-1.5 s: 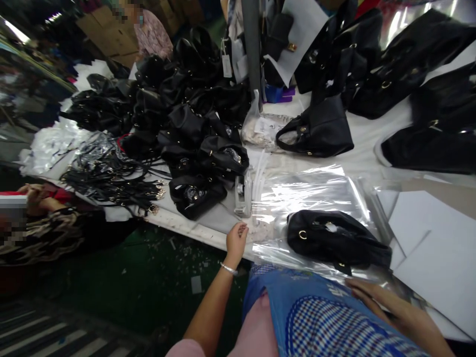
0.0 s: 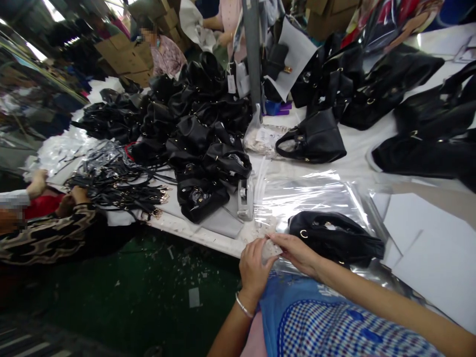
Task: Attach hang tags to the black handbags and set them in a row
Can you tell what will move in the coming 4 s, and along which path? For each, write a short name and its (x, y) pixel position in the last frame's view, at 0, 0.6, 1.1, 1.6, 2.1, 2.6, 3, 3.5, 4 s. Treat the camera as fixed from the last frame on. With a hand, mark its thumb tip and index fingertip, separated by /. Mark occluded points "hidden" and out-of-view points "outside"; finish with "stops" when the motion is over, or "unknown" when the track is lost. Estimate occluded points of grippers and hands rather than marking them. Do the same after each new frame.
white hang tag with string: (271, 250) (338, 258) (344, 258) (335, 252) (339, 266) (331, 259) (330, 257) (317, 250) (316, 251)
left hand: (274, 257)/(266, 240) (293, 240)/(296, 235) (303, 237)/(304, 231) (304, 235)/(306, 232) (297, 236)/(296, 238) (316, 239)/(316, 237) (311, 239)/(313, 239) (309, 242)/(312, 244) (309, 244)/(313, 248)
right hand: (271, 235)/(266, 239) (327, 254)/(324, 255) (332, 244)/(328, 241) (320, 241)/(319, 241) (331, 268)/(320, 255) (320, 253)/(319, 253) (322, 251)/(315, 246) (319, 246)/(314, 245) (318, 246)/(313, 243)

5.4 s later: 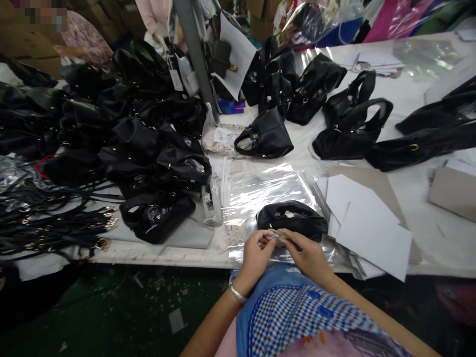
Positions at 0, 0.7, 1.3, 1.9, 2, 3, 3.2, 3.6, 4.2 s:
white hang tag with string: (280, 241) (260, 237) (264, 241) (304, 254) (317, 252) (312, 228) (313, 230) (310, 230) (306, 231)
left hand: (274, 240)/(274, 235) (263, 235)/(264, 229) (266, 240)/(262, 230) (296, 243)/(292, 244) (291, 232)/(288, 228) (296, 222)/(299, 223) (295, 222)/(294, 224) (289, 214)/(283, 218) (290, 218)/(288, 222)
right hand: (286, 241)/(279, 234) (288, 252)/(281, 246) (283, 264)/(276, 246) (306, 260)/(299, 250) (321, 253)/(315, 249) (316, 231)/(309, 229) (318, 232)/(310, 225) (317, 231)/(316, 213) (319, 238)/(309, 221)

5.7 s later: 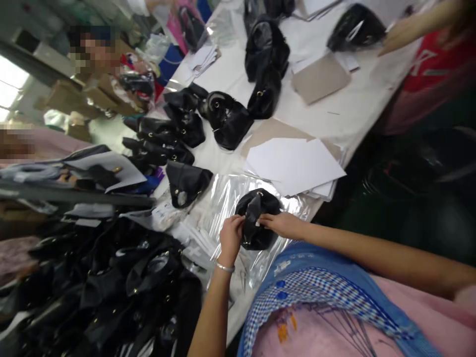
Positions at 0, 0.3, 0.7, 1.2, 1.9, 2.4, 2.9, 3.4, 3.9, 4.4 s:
black handbag with gold rings: (257, 219) (255, 219) (247, 225) (249, 222) (250, 224) (250, 223) (253, 223) (256, 221) stops
white hang tag with string: (258, 222) (249, 214) (249, 223) (248, 222) (246, 220) (247, 219) (249, 220) (252, 221) (249, 219) (250, 217)
left hand: (241, 224)/(246, 220) (242, 235)/(248, 230) (235, 240)/(241, 236) (236, 228)/(231, 222) (235, 229)/(234, 215) (235, 228)/(235, 218) (243, 234)/(241, 222) (248, 227)/(238, 219) stops

